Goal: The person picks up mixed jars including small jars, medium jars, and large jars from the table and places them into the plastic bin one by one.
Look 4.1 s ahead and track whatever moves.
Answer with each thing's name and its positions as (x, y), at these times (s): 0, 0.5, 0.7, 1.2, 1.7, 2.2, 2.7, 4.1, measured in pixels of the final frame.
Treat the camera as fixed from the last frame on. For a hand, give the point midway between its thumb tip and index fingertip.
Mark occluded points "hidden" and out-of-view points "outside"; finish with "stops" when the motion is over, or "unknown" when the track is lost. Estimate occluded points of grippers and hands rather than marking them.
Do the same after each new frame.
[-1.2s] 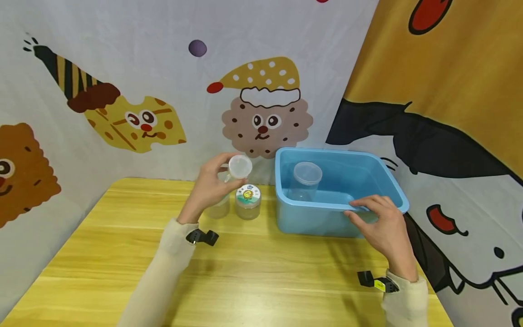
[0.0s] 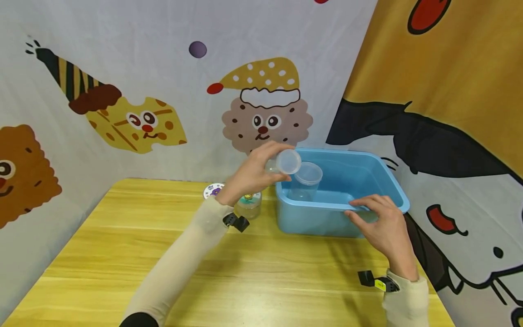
small clear jar with plain lid: (285, 163) (299, 170) (304, 191) (304, 191) hidden hidden hidden hidden
left hand: (295, 165) (308, 172) (307, 175) (297, 167) (276, 153) (253, 149) (231, 154) (219, 187)

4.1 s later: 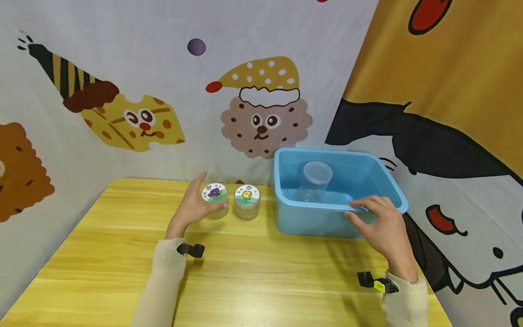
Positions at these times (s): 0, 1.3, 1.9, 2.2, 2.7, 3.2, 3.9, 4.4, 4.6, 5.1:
clear jar with purple flower lid: (215, 200) (216, 201) (215, 198) (214, 191) (213, 179) (224, 177) (236, 171) (253, 166) (257, 163) (270, 158)
left hand: (217, 187) (215, 195) (214, 193) (212, 188) (211, 177) (221, 176) (235, 171) (252, 167) (257, 164) (271, 160)

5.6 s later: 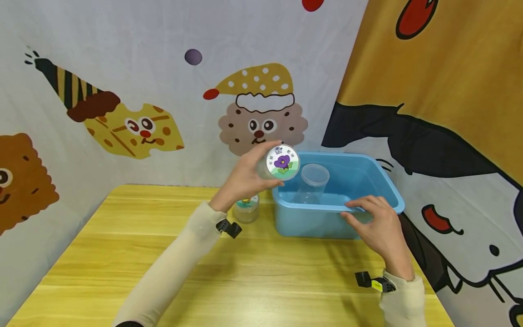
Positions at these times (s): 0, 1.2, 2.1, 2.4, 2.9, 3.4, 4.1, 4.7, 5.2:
clear jar with purple flower lid: (280, 163) (293, 187) stops
clear jar with yellow flower lid: (246, 208) (246, 208) (246, 208) (246, 208) (246, 208) (246, 208) (246, 203) (245, 201) (247, 195)
left hand: (284, 164) (282, 169) (249, 164) (243, 170) (243, 185) (244, 194) (246, 199) (247, 197) (248, 192)

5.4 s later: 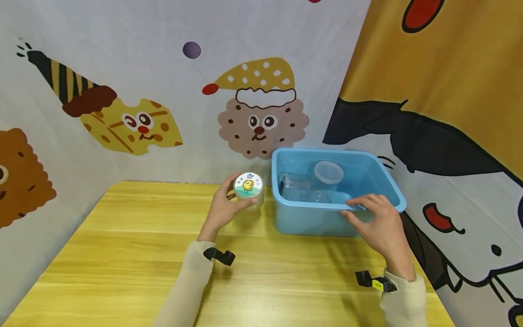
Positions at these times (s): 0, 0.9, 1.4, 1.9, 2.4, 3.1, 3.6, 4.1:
clear jar with yellow flower lid: (248, 190) (248, 177) (254, 166) (263, 158) (278, 156) (310, 192) stops
left hand: (249, 187) (249, 175) (254, 165) (265, 158) (281, 157) (293, 162) (284, 155) (263, 154)

